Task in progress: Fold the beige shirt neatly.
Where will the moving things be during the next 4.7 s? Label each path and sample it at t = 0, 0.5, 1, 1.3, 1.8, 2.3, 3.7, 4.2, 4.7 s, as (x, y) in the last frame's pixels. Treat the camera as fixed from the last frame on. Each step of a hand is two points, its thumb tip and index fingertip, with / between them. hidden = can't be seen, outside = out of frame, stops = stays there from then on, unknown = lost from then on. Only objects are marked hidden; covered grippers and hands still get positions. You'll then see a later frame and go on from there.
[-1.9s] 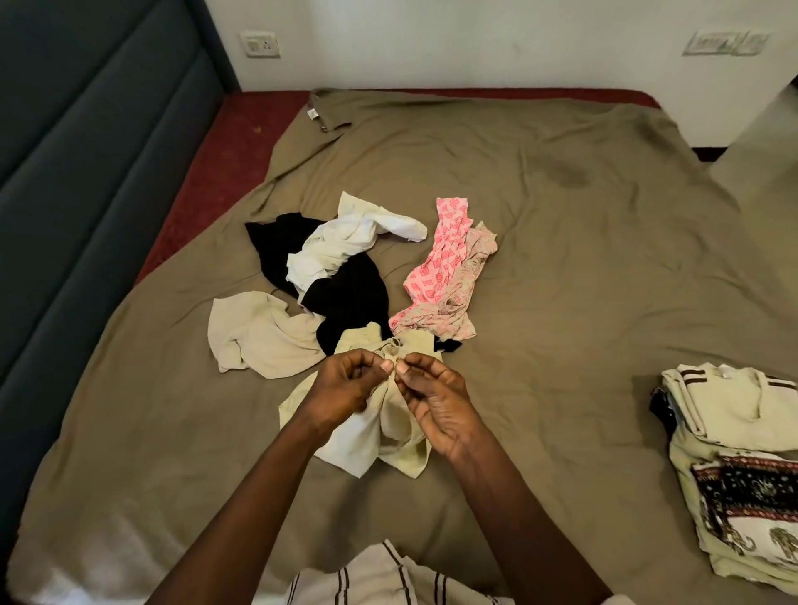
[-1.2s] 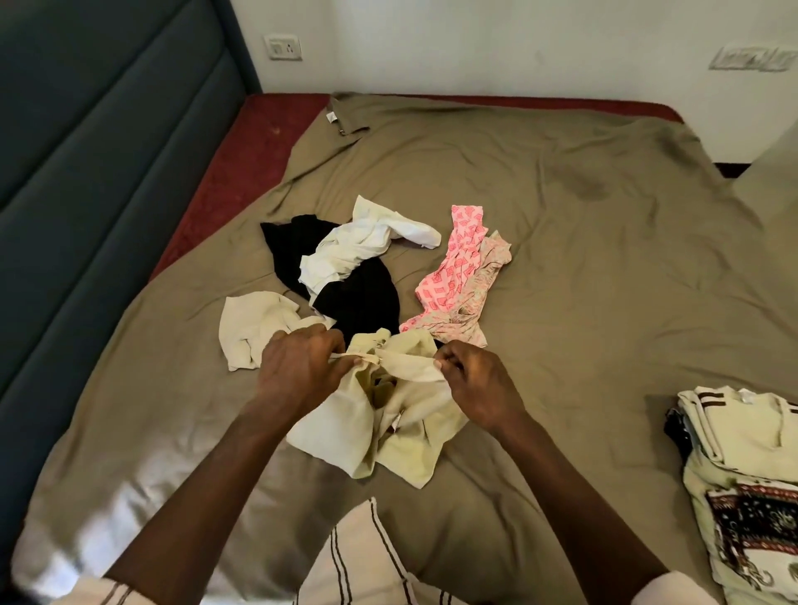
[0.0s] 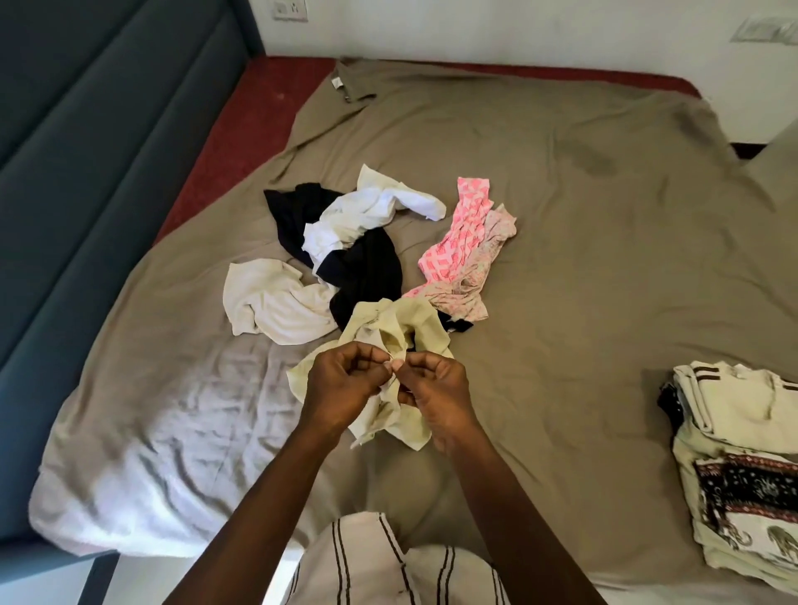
beige long-sleeved shirt: (384, 389) (390, 389) (392, 356) (393, 363) (396, 354) (398, 385) (384, 342) (402, 347) (419, 359)
left hand: (386, 370)/(386, 364) (381, 379)/(384, 374) (388, 380)/(387, 371) (388, 380)/(389, 371) (400, 373)/(404, 376) (399, 355)/(400, 346) (361, 296)/(362, 292) (396, 309)/(400, 301) (414, 321)/(420, 305)
right hand: (393, 363)/(394, 364) (394, 369)/(396, 372) (396, 377)/(395, 371) (401, 381)/(392, 370) (402, 375)/(408, 377) (414, 355)/(406, 354) (441, 302)/(443, 305) (410, 337)/(407, 319) (422, 323)/(429, 299)

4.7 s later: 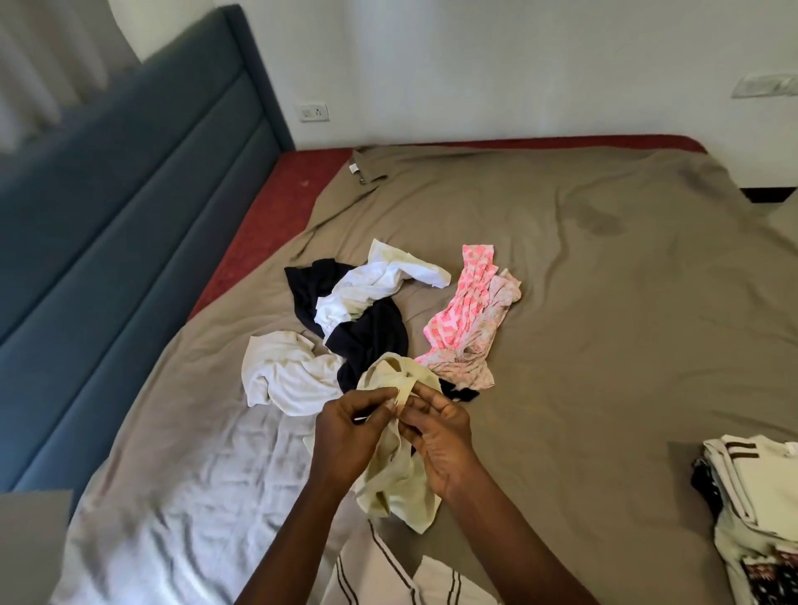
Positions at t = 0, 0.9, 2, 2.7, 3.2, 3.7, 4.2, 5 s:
beige long-sleeved shirt: (391, 447) (403, 443) (393, 441) (380, 411) (377, 425) (368, 469) (367, 487) (373, 479)
left hand: (387, 407)/(392, 392) (401, 392)/(394, 383) (391, 381)/(398, 383) (358, 354)/(342, 363) (320, 366)/(304, 374) (362, 427)/(356, 411) (363, 448)/(361, 444) (372, 442)/(375, 448)
right hand: (393, 410)/(403, 384) (408, 396)/(410, 366) (403, 385)/(407, 371) (422, 337)/(433, 343) (430, 354)/(433, 352) (371, 434)/(365, 426) (371, 451)/(371, 441) (381, 448)/(378, 441)

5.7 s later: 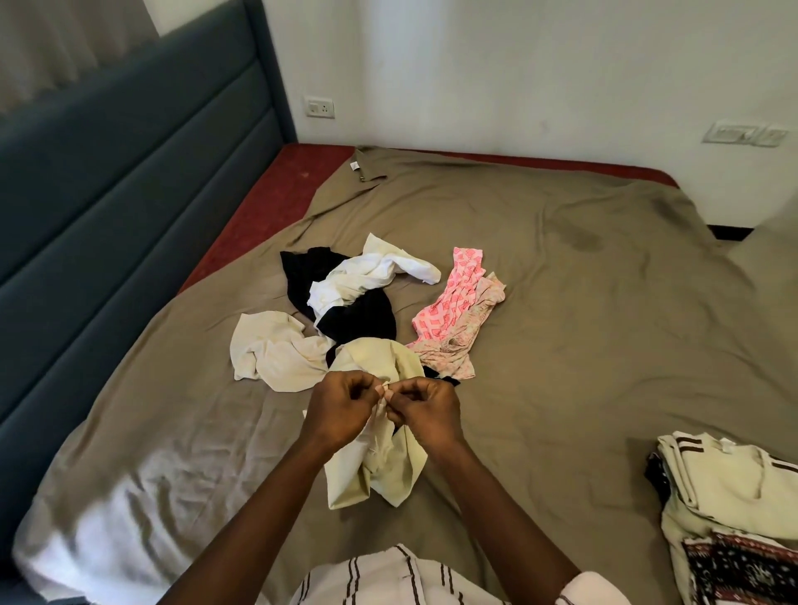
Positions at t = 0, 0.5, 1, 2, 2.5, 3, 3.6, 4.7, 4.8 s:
beige long-sleeved shirt: (378, 434) (384, 429) (380, 424) (378, 416) (378, 413) (378, 397) (376, 388) stops
left hand: (379, 388)/(384, 395) (388, 383)/(384, 393) (389, 388)/(390, 393) (391, 385)/(386, 386) (389, 381)/(384, 375) (380, 361)/(377, 360) (379, 361)/(379, 353) (360, 368)/(368, 362) (352, 383)/(368, 379)
right hand: (386, 393)/(388, 395) (397, 386)/(394, 388) (397, 390)/(396, 387) (399, 386)/(396, 382) (397, 378)/(393, 378) (389, 361)/(388, 362) (386, 357)/(384, 356) (435, 337)/(428, 348) (417, 324)/(418, 340)

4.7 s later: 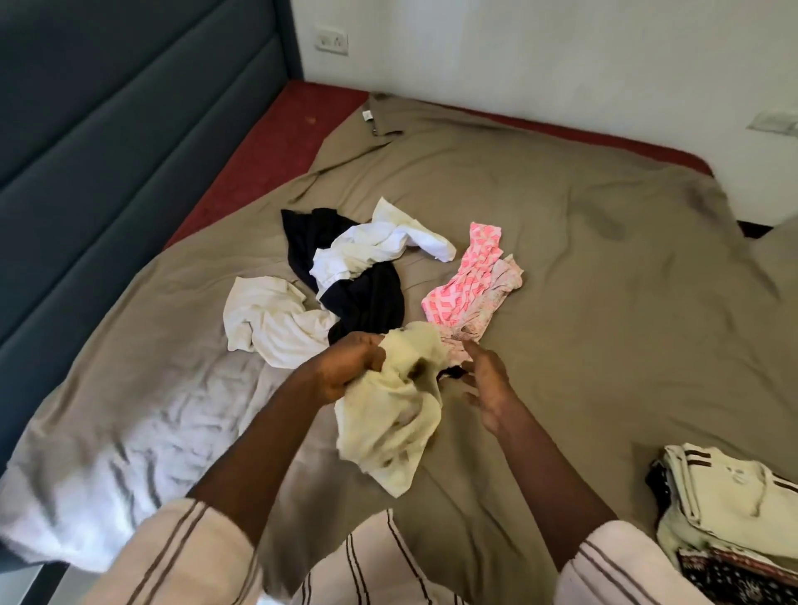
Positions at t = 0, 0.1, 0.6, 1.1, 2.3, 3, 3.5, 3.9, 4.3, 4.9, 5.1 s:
beige long-sleeved shirt: (390, 402) (391, 402) (358, 419) (402, 367) (320, 398) (336, 302) (303, 300) (311, 306) (288, 289) (214, 258) (191, 282)
left hand: (381, 376)/(390, 368) (372, 396)/(394, 394) (353, 404)/(338, 337) (341, 270)/(360, 259) (239, 284)/(242, 262) (163, 114)/(195, 25) outside outside outside unknown
right hand: (464, 342)/(455, 353) (446, 326)/(442, 341) (420, 390)/(409, 355) (449, 318)/(448, 289) (412, 257)/(402, 259) (504, 128)/(489, 175) (322, 265)/(356, 227) (353, 214)/(345, 207) (380, 152)/(371, 151) (275, 180)/(265, 158) (262, 128)/(261, 110)

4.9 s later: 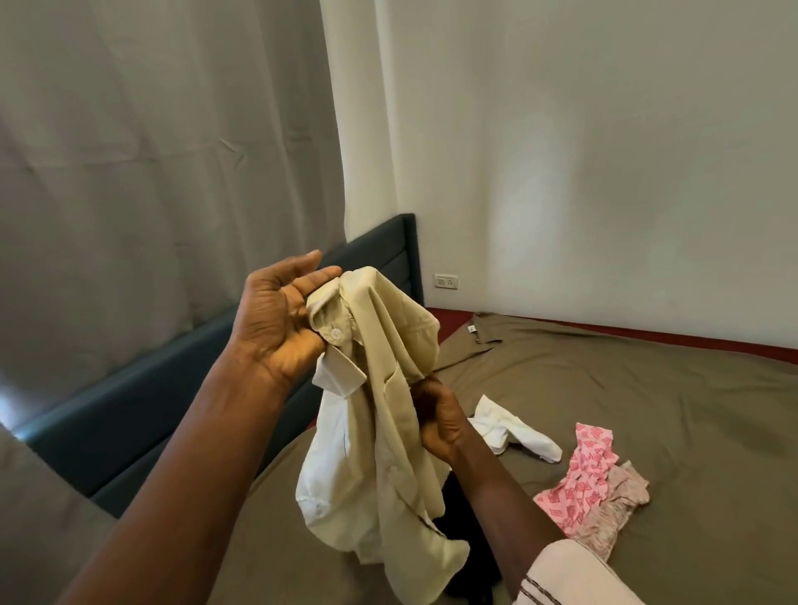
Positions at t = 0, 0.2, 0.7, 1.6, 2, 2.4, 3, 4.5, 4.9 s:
beige long-sleeved shirt: (374, 430) (361, 443) (370, 451) (386, 456) (412, 477) (455, 484) (504, 514) (491, 534) (500, 515)
left hand: (320, 261)/(344, 273) (298, 277)/(327, 294) (282, 354)/(277, 351) (390, 307)/(386, 309) (390, 330)/(391, 323) (388, 358)/(383, 366) (480, 401)/(477, 405) (429, 460)/(432, 455) (448, 427)/(446, 415)
right hand: (408, 387)/(402, 373) (405, 360)/(405, 349) (451, 316)/(436, 304) (427, 421)/(422, 398) (428, 386)/(408, 399) (487, 403)/(482, 406) (515, 443)/(526, 431) (604, 502)/(613, 482) (622, 514)/(642, 503)

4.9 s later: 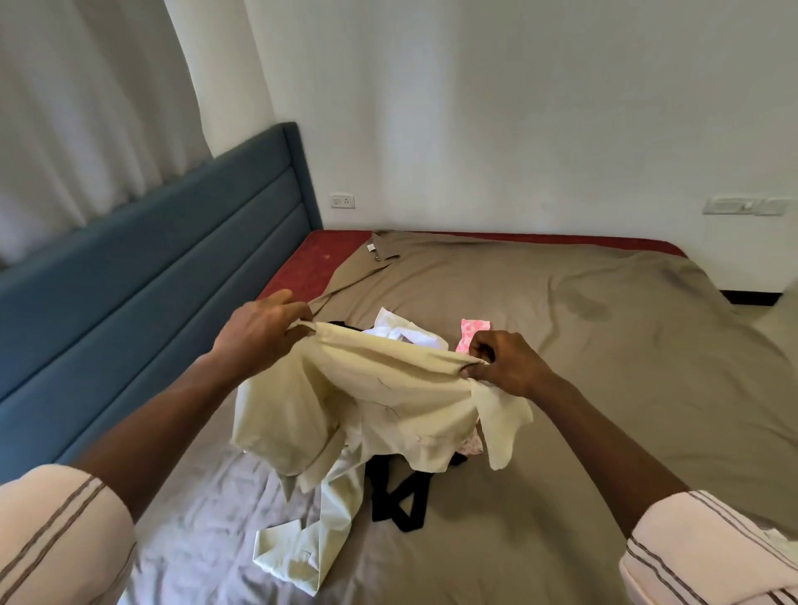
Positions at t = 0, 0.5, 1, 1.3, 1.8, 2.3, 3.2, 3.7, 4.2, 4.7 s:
beige long-sleeved shirt: (368, 399) (391, 394) (408, 424) (421, 377) (437, 234) (455, 543) (456, 561) (448, 547) (401, 527) (395, 499)
left hand: (309, 330)/(308, 319) (322, 325)/(311, 313) (300, 364)/(309, 364) (338, 289)/(359, 289) (245, 183)/(274, 174) outside (376, 565)/(365, 554) (384, 493)/(378, 485) (326, 490)/(319, 499) (278, 561)/(257, 552)
right hand: (464, 376)/(478, 364) (538, 342)/(535, 336) (580, 397)/(569, 386) (559, 331)/(564, 329) (680, 281)/(719, 253) outside outside (431, 500)/(426, 486) (344, 459)/(338, 427) (308, 502)/(300, 476)

